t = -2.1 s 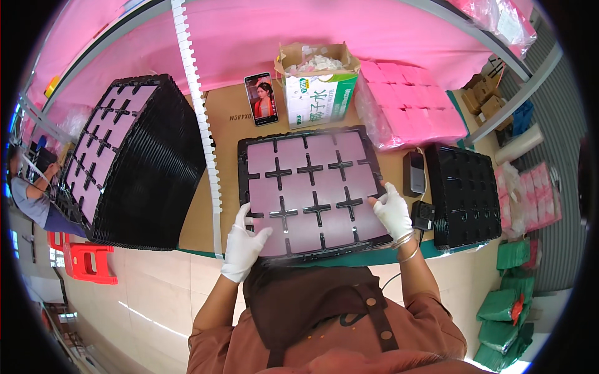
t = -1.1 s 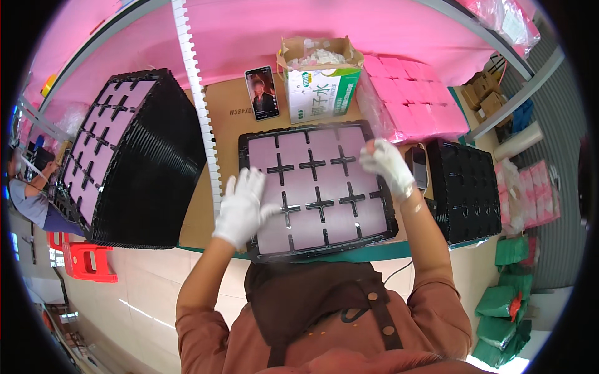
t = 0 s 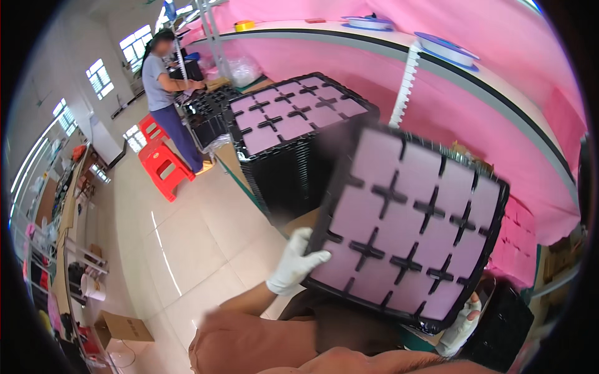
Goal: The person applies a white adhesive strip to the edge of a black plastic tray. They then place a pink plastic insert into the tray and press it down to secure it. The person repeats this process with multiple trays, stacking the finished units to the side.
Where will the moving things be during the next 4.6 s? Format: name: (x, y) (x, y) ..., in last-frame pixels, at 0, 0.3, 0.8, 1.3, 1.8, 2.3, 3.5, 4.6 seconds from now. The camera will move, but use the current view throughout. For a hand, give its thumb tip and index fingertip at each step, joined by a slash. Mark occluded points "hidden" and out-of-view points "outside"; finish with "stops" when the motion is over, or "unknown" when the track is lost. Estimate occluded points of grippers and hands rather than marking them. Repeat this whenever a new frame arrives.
black tray with pink insert: (409, 227) (298, 99) (299, 108) stops
white notched adhesive strip: (404, 93) (404, 93) (404, 93) (404, 93) (378, 155) (378, 154) (373, 152) (366, 163)
left hand: (328, 252)/(317, 231) (231, 149)/(221, 133) (242, 135)/(240, 134) (281, 175)/(277, 167) (363, 228)/(362, 231) (365, 234)/(366, 236) (363, 229)/(363, 234) (359, 224)/(360, 228)
right hand: (475, 311)/(472, 293) (439, 290)/(436, 288) (408, 301)/(409, 296) (403, 297)/(403, 293) (381, 256)/(381, 254) (368, 247)/(371, 245) (368, 239)/(372, 236) (373, 249)/(378, 247)

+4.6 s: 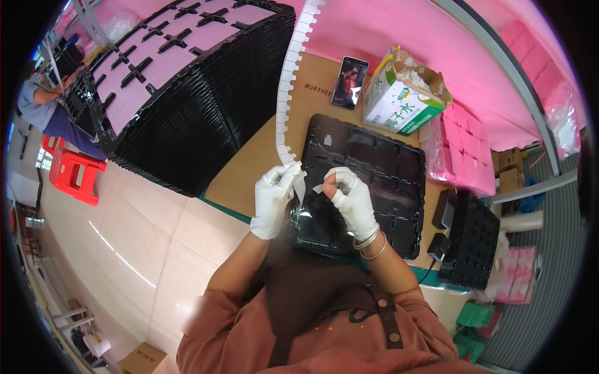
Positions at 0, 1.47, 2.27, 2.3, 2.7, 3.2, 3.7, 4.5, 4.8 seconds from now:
white notched adhesive strip: (285, 86) (298, 77) (312, 74) (313, 74) (326, 68) (317, 71) (307, 78) stops
small white adhesive tab: (318, 189) hidden (312, 220) stops
small white adhesive tab: hidden hidden hidden hidden hidden (383, 192) (400, 241) stops
left hand: (296, 166)/(298, 171) (312, 162)/(316, 160) (307, 171)/(309, 177) (307, 170)/(310, 176) (333, 170)/(340, 167) (334, 160)/(335, 159) (312, 181)/(313, 186) stops
right hand: (322, 192)/(327, 188) (328, 196)/(336, 197) (412, 166)/(415, 162) (415, 166)/(417, 161) (344, 181)/(344, 174) (389, 194)/(394, 195) (407, 237)/(409, 234) stops

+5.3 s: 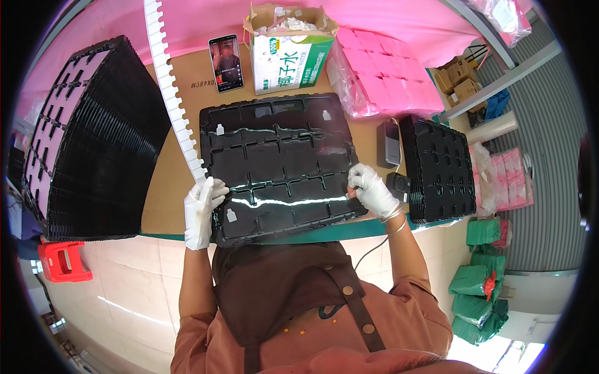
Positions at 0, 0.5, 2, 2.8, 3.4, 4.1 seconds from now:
white notched adhesive strip: (169, 93) (171, 96) (170, 99) (171, 76) stops
small white adhesive tab: (327, 115) (327, 115) (327, 115) (327, 115) (326, 116) (315, 10)
small white adhesive tab: (350, 196) (349, 196) (362, 195) hidden hidden hidden
right hand: (356, 191)/(353, 190) (356, 190)/(353, 187) (364, 188)/(362, 185) (336, 103)/(328, 101) (332, 115)/(331, 114) (321, 21)/(318, 16)

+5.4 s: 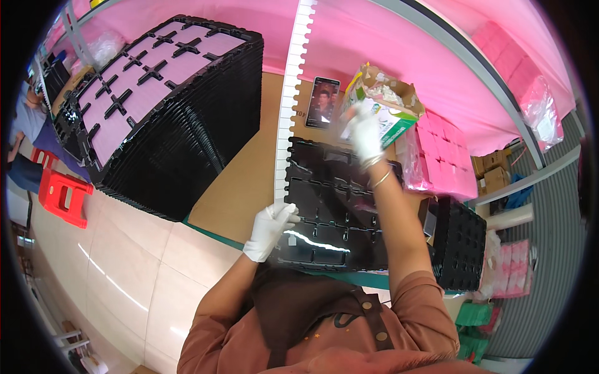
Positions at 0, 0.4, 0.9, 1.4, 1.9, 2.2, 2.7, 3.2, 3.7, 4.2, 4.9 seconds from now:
white notched adhesive strip: (288, 103) (288, 113) (286, 122) (284, 126) (289, 98) (288, 83) (286, 74) (256, 94) (257, 103) (290, 105) (297, 76)
small white adhesive tab: (292, 240) (292, 240) (293, 240) (292, 244) (399, 88) hidden hidden hidden hidden hidden hidden
left hand: (292, 206)/(297, 210) (291, 205)/(296, 208) (291, 205)/(296, 208) (291, 204)/(297, 207) (287, 204)/(289, 196) (265, 171)/(270, 166) (261, 207)/(265, 207) (214, 262)/(217, 261) (215, 270)/(219, 269) (262, 205)/(269, 200) (230, 218)/(218, 203)
right hand: (354, 118)/(350, 115) (360, 153)/(353, 152) (300, 236)/(300, 232) (300, 244)/(301, 244) (402, 93)/(400, 90) (382, 109)/(379, 99) outside outside (392, 56)/(389, 38) (305, 221)/(304, 212) (441, 169)/(448, 166)

